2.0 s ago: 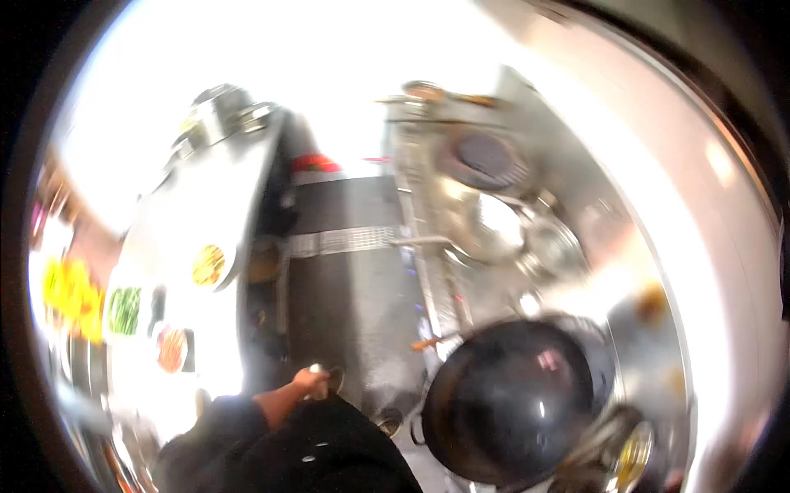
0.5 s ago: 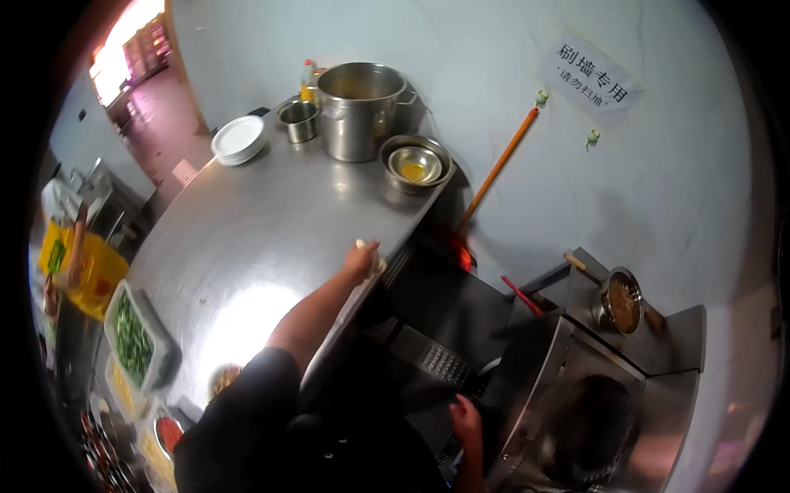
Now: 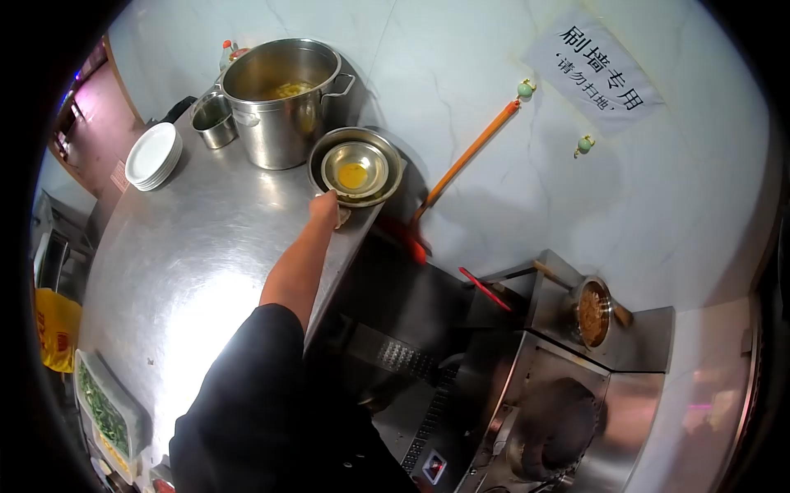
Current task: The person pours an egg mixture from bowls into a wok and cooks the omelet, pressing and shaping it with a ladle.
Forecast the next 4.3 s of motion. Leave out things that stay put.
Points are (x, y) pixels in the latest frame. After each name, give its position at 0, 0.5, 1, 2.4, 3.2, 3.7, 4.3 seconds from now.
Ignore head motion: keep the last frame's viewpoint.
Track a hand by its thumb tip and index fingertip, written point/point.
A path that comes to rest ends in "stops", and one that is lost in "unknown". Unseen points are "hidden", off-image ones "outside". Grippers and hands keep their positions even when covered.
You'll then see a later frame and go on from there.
large steel bowl: (354, 169) (398, 287) (453, 447) outside outside outside outside
small steel bowl: (354, 169) (401, 290) (452, 450) outside outside outside outside
off-white cloth: (338, 214) (348, 326) (398, 452) outside outside outside outside
left hand: (336, 192)/(336, 198) (354, 311)/(352, 306) (411, 452)/(402, 441) outside outside outside outside
right hand: (407, 481)/(412, 479) (445, 374)/(453, 360) (476, 435)/(486, 423) outside outside outside outside

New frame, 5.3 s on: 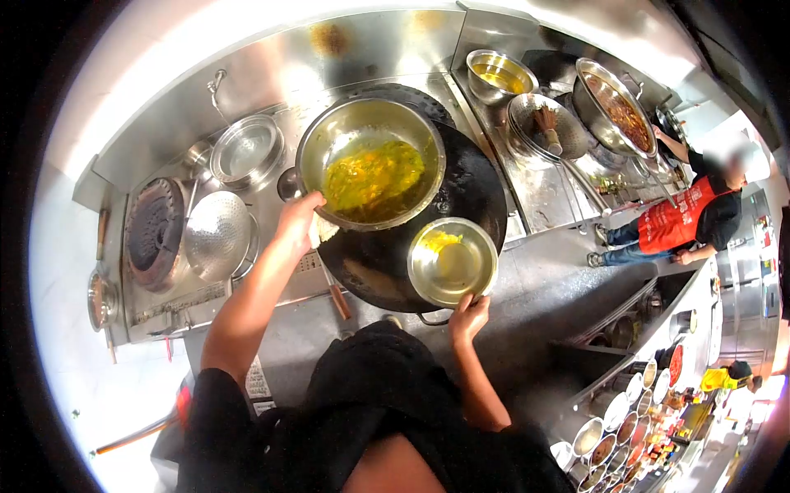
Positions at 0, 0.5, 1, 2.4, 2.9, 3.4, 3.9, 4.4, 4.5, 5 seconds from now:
large steel bowl: (370, 163) (366, 161) (393, 175) (404, 187) (402, 168) (402, 171) (405, 167) (406, 166) (405, 165) (400, 164)
small steel bowl: (452, 263) (436, 274) (484, 278) (491, 268) (440, 232) (437, 232) (440, 232) (439, 232) (439, 233) (465, 250)
off-white cloth: (322, 228) (311, 220) (339, 210) (351, 185) (342, 165) (345, 166) (344, 164) stops
left hand: (322, 198)/(327, 197) (312, 191)/(316, 191) (345, 191)/(335, 184) (363, 193)/(347, 186) (356, 174)/(338, 163) (357, 174)/(339, 157) (358, 172)/(340, 155) stops
right hand: (470, 292)/(472, 301) (457, 306)/(458, 308) (498, 314)/(495, 317) (508, 297)/(508, 305) (458, 248)/(456, 254) (454, 250)/(452, 255) (457, 253)/(455, 257) (457, 253)/(455, 257) (456, 254)/(455, 257) (485, 274)/(483, 278)

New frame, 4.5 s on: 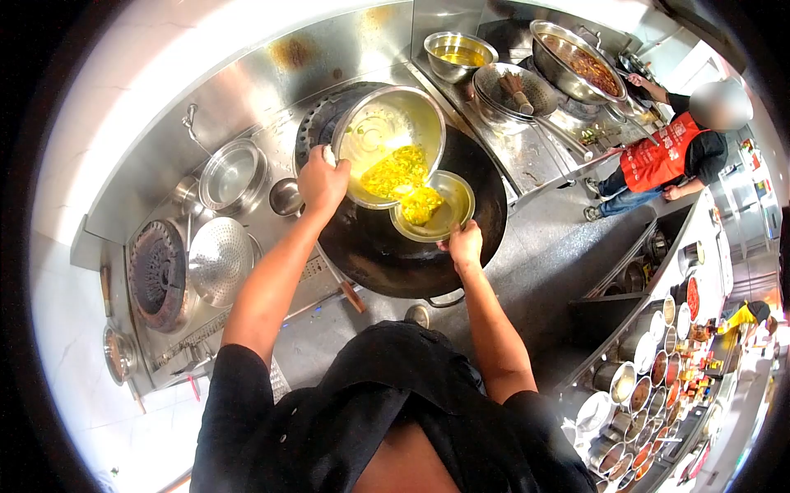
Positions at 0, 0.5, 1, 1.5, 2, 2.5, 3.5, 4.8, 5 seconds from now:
large steel bowl: (388, 147) (379, 147) (410, 171) (427, 173) (418, 161) (421, 175) (484, 221) (332, 185) (303, 205)
small steel bowl: (433, 206) (461, 216) (489, 239) (493, 243) (480, 238) (479, 239) (479, 247) (434, 229) (398, 241)
off-white cloth: (328, 155) (327, 157) (368, 181) (360, 175) (350, 168) hidden hidden hidden (345, 236)
left hand: (343, 159)/(324, 149) (340, 161)/(322, 154) (372, 189)/(365, 168) (378, 194)/(377, 170) (357, 169)/(348, 149) (372, 189)/(372, 175) (396, 192)/(401, 177) (338, 211)/(345, 209) (319, 224)/(329, 223)
right hand: (454, 221)/(453, 226) (486, 235)/(484, 239) (515, 264)/(512, 266) (518, 269)/(513, 272) (504, 260)/(502, 267) (504, 263)/(500, 269) (502, 269)/(498, 271) (430, 230)/(436, 214) (362, 240)/(366, 222)

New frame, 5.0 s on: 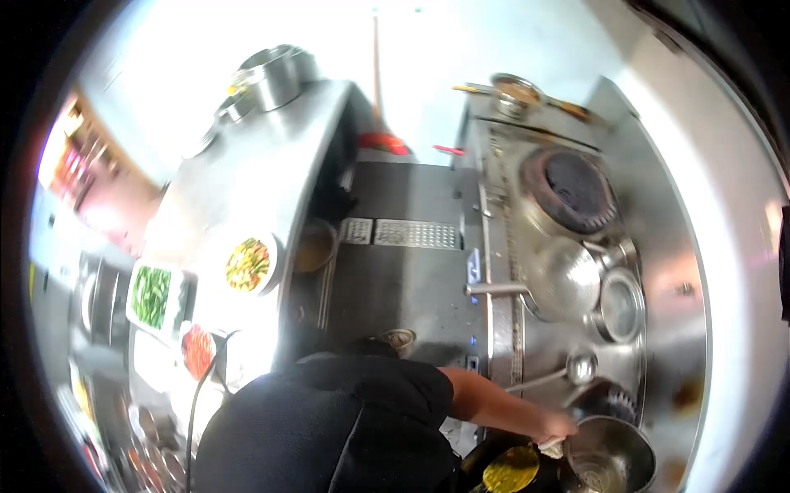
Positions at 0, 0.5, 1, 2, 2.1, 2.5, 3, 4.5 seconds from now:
large steel bowl: (606, 457) (458, 163) (245, 175) hidden hidden hidden (232, 193) (232, 193)
small steel bowl: outside (549, 391) (549, 293) (555, 294) stops
off-white cloth: (552, 446) (412, 210) (430, 229) (469, 272) (483, 293) (438, 362) (404, 371) (427, 488)
long steel ladle: (548, 377) (548, 377) (548, 377) (548, 377) (548, 377) (548, 377) (552, 388) outside
left hand: (573, 431)/(568, 436) (423, 196)/(429, 198) (244, 201)/(245, 202) (479, 253)/(488, 271) (495, 276)/(505, 297) (467, 355)/(455, 362) (424, 366)/(420, 372) (446, 489)/(439, 490)
right hand: (548, 470)/(555, 470) (555, 345)/(560, 343) (536, 318)/(536, 316) (532, 297)/(536, 297) (499, 299)/(512, 293) (441, 378)/(458, 369) (537, 405)/(530, 396) outside

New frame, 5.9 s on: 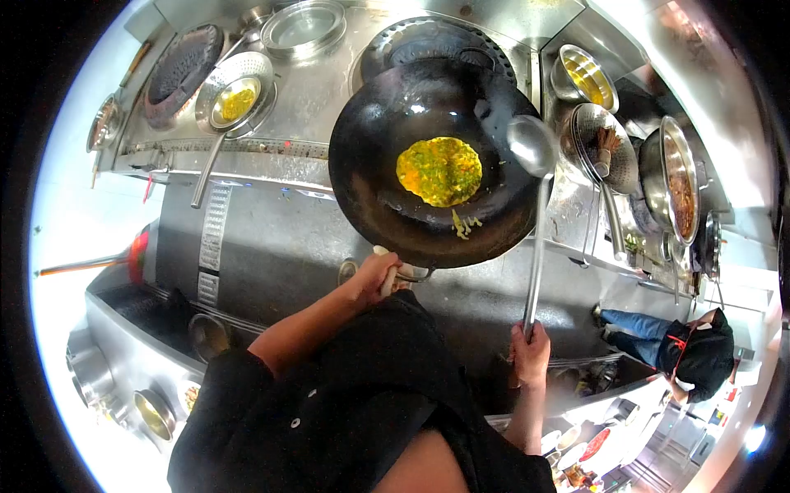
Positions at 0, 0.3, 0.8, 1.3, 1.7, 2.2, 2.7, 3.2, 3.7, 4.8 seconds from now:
off-white cloth: (388, 272) (386, 271) (387, 270) (386, 269) (387, 266) (388, 263) (378, 259) (380, 255) (374, 269) (373, 272)
long steel ladle: (539, 228) (499, 235) (488, 202) (479, 220) (465, 231) (477, 233) (465, 238) (485, 251) (484, 235) (493, 221)
black wok: (438, 164) (439, 164) (436, 163) (434, 164) (432, 159) (431, 156) (423, 153) (422, 152) (423, 169) (422, 171)
left hand: (398, 257)/(403, 265) (396, 256)/(400, 264) (397, 256)/(403, 266) (395, 259)/(400, 265) (396, 254)/(400, 262) (397, 253)/(396, 257) (389, 251)/(389, 252) (389, 250)/(389, 247) (383, 259)/(388, 266) (383, 261)/(388, 268)
right hand: (515, 327)/(519, 329) (532, 322)/(540, 288) (498, 300)/(510, 275) (488, 308)/(499, 281) (481, 318)/(489, 288) (488, 324)/(499, 293) (492, 318)/(497, 285) (511, 331)/(517, 296) (505, 322)/(514, 289) (493, 291)/(502, 263)

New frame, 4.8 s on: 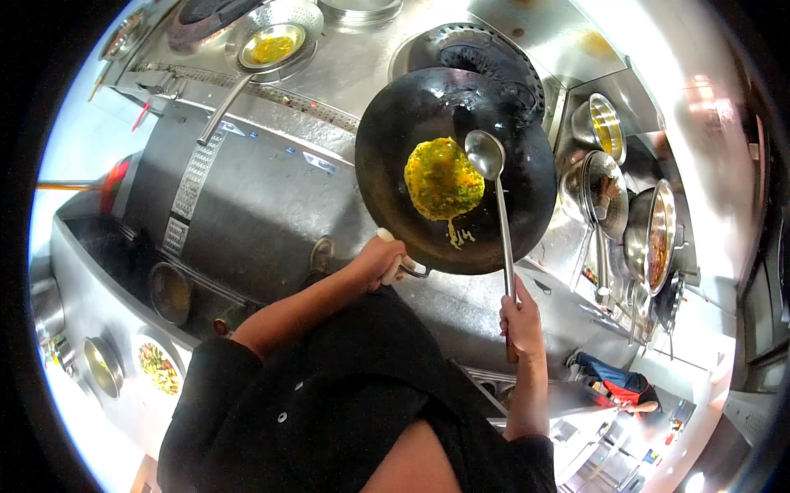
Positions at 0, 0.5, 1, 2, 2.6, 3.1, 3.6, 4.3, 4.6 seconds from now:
off-white cloth: (391, 256) (392, 258) (387, 251) (385, 246) (383, 244) (384, 242) (383, 235) stops
long steel ladle: (505, 234) (493, 231) (490, 222) (482, 218) (477, 231) (486, 237) (487, 240) (481, 237) (487, 233)
black wok: (454, 171) (456, 172) (451, 169) (447, 161) (446, 154) (445, 150) (446, 145) stops
left hand: (404, 247)/(407, 256) (403, 246)/(406, 257) (399, 246)/(402, 259) (395, 247)/(400, 240) (392, 246)/(397, 238) (392, 233)/(389, 227) (389, 228)/(388, 220) stops
right hand: (504, 298)/(513, 274) (502, 314)/(511, 288) (491, 303)/(504, 277) (479, 300)/(493, 274) (475, 302)/(488, 278) (498, 315)/(508, 287) (504, 318)/(515, 290) (495, 316)/(504, 289) (494, 316)/(506, 288)

